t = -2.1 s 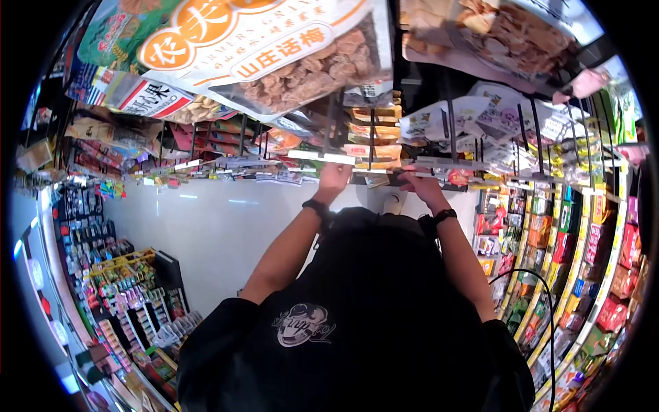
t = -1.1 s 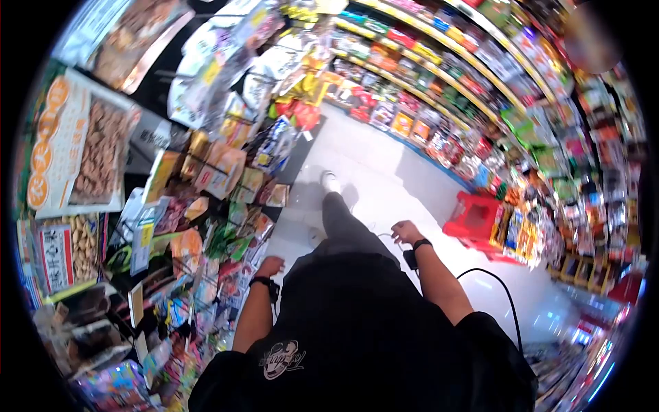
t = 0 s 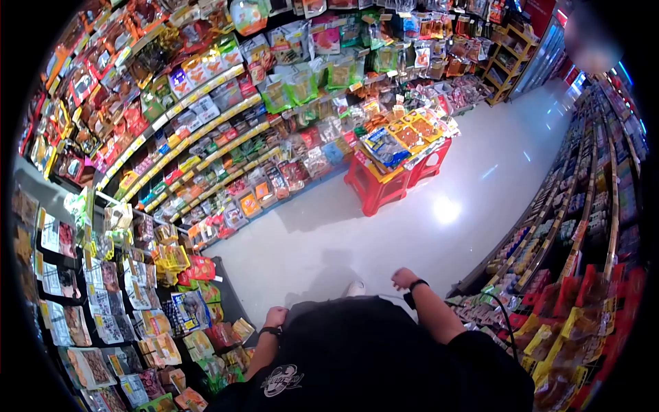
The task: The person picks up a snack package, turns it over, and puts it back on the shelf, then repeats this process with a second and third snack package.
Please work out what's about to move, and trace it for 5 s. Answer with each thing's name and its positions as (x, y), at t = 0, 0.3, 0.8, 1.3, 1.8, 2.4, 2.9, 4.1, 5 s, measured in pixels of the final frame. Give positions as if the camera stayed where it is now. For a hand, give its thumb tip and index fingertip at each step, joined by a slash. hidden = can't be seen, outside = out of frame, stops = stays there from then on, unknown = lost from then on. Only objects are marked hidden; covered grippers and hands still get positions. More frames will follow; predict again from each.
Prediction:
yellow snack package with cartoon woman: (421, 127) (421, 127) (421, 127) (421, 127) (421, 127) (421, 127) (421, 127) (417, 121) (516, 115)
left hand: (287, 308)/(287, 313) (304, 289)/(305, 291) (341, 242)/(340, 240) (363, 193)/(361, 198) (392, 178)/(388, 184) (433, 149)/(430, 153) (435, 157)/(436, 160) (429, 120)/(427, 118) (521, 109)/(518, 106)
right hand: (392, 281)/(393, 283) (413, 281)/(412, 285) (433, 279)/(433, 276) (441, 205)/(438, 209) (462, 196)/(461, 200) (449, 153)/(446, 157) (436, 134)/(435, 140) (452, 119)/(446, 116) (545, 125)/(538, 118)

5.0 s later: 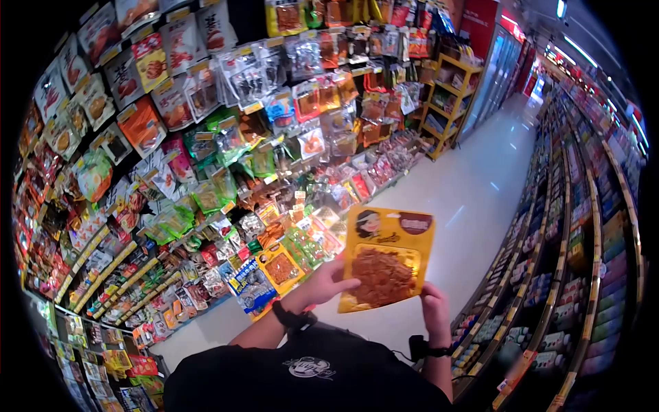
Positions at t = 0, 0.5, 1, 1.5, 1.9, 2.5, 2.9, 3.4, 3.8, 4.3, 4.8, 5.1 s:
yellow snack package with cartoon woman: (386, 260) (481, 267) (492, 207) (539, 191) (499, 181) (517, 165) (514, 154) (517, 133) (511, 128) (501, 124) stops
left hand: (358, 285)/(363, 271) (430, 290)/(434, 285) (452, 237)/(448, 238) (472, 188)/(471, 191) (489, 159)/(492, 163) (520, 152)/(517, 153) (516, 139)/(514, 141) (515, 121)/(514, 122) (510, 116)/(509, 117) (505, 113)/(503, 113) stops
right hand: (424, 297)/(411, 284) (509, 283)/(506, 281) (516, 205)/(513, 203) (532, 171)/(525, 169) (519, 172)/(515, 172) (534, 160)/(531, 160) (527, 148)/(525, 147) (525, 128)/(524, 128) (520, 122)/(519, 123) (514, 114)/(512, 115) stops

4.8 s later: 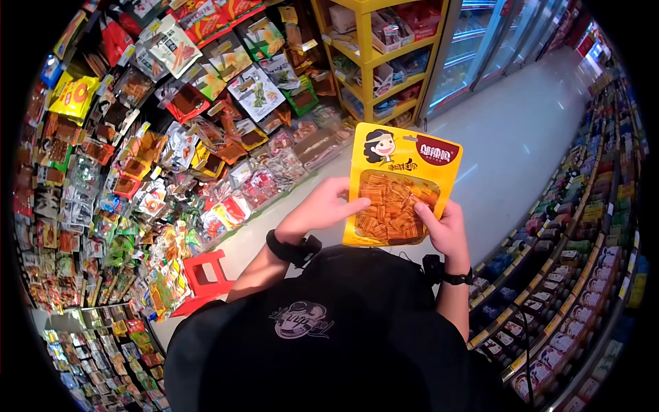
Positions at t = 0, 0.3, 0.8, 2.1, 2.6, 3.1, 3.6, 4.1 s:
yellow snack package with cartoon woman: (401, 187) (400, 180) (307, 170) (239, 214) (264, 196) (297, 180) (329, 164) (333, 174)
left hand: (368, 203)/(374, 191) (369, 199)/(373, 188) (278, 196)/(282, 181) (219, 230)/(225, 221) (244, 215)/(251, 202) (269, 194)/(278, 180) (297, 187)/(307, 171) (301, 197)/(306, 188)
right hand: (419, 205)/(414, 198) (419, 198)/(413, 192) (341, 197)/(335, 187) (259, 247)/(261, 239) (283, 229)/(284, 226) (304, 220)/(304, 201) (340, 201)/(340, 190) (352, 196)/(352, 186)

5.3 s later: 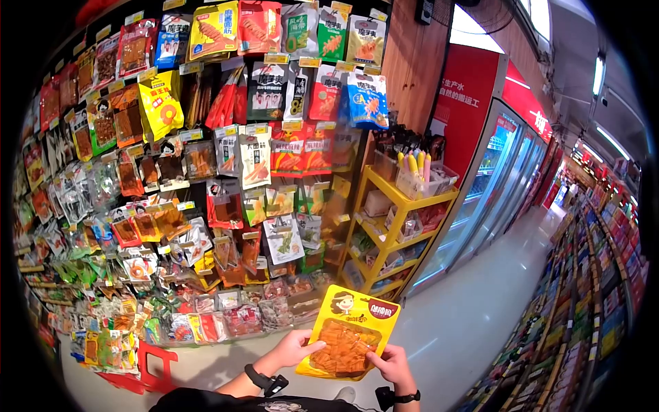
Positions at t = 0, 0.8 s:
yellow snack package with cartoon woman: (348, 334) (387, 313)
left hand: (323, 345)/(329, 340) (364, 323)/(365, 318)
right hand: (368, 355)/(366, 350) (404, 330)/(403, 326)

